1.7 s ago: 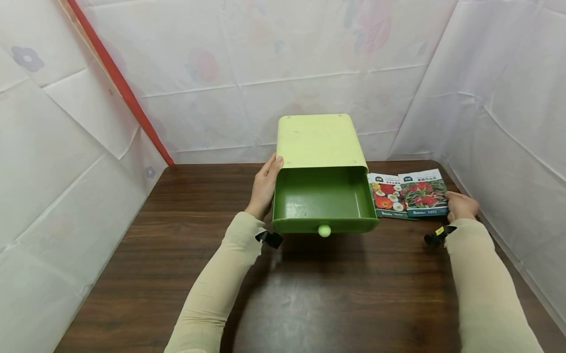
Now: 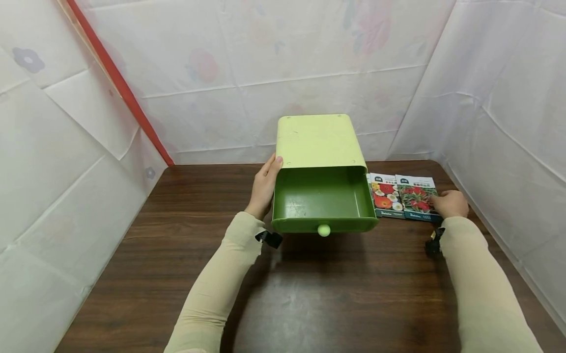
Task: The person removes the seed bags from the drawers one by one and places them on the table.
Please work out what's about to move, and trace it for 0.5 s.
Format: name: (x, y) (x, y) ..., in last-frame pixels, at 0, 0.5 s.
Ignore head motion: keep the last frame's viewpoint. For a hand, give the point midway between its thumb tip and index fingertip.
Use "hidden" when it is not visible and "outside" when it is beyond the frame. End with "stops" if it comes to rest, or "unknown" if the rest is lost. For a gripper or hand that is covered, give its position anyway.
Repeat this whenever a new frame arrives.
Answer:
right hand: (431, 197) (416, 166)

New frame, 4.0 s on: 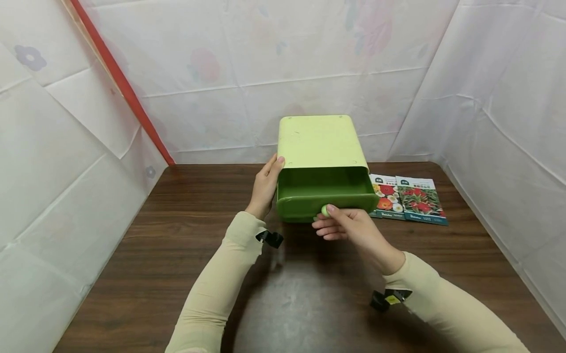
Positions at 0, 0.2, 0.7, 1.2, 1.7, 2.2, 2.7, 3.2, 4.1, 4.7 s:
green drawer with round knob: (325, 193) (325, 190) (324, 183) (323, 178) stops
green drawer with round knob: hidden hidden (306, 198) (306, 198) (306, 198) (306, 198) (318, 197) (319, 197) (322, 206) (324, 215)
right hand: (314, 212) (313, 205) (311, 189) (310, 182) (311, 182) (313, 196) (310, 204) (309, 203) (311, 217) (315, 235)

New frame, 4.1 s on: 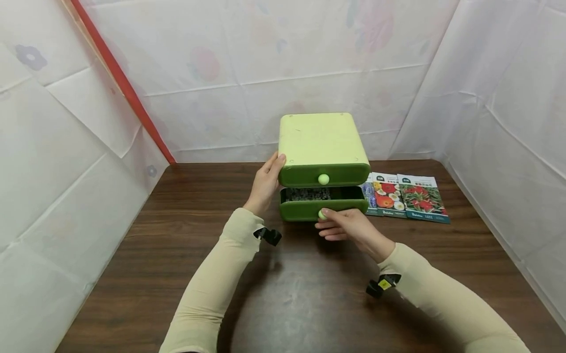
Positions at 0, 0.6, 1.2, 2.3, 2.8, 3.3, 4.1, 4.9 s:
green drawer with round knob: (323, 204) (325, 213) (327, 221) stops
white-flower seed packet: (309, 194) (309, 194) (309, 194) (309, 194) (309, 194) (309, 194) (311, 214) (309, 214)
right hand: (312, 215) (316, 234) (319, 250) (317, 257) (324, 265) (335, 213) (314, 214) (309, 211)

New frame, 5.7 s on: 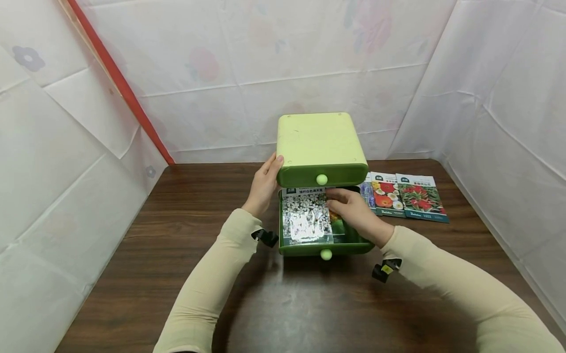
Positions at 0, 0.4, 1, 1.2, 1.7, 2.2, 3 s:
white-flower seed packet: (306, 216) (306, 215) (307, 216) (307, 216) (311, 214) (316, 214) (339, 230)
right hand: (320, 196) (321, 193) (317, 203) (314, 209) (319, 206) (329, 204) (347, 210)

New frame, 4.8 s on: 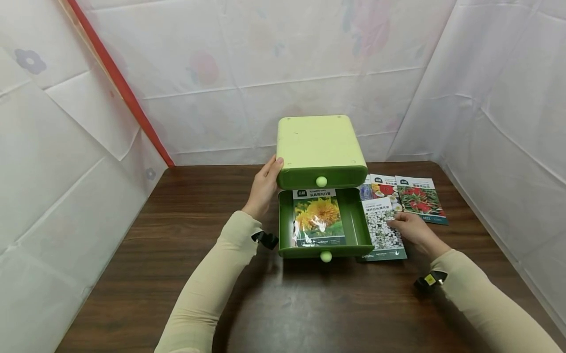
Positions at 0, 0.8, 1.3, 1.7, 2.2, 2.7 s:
right hand: (385, 225) (382, 233) (383, 234) (384, 231) (386, 196) (363, 185)

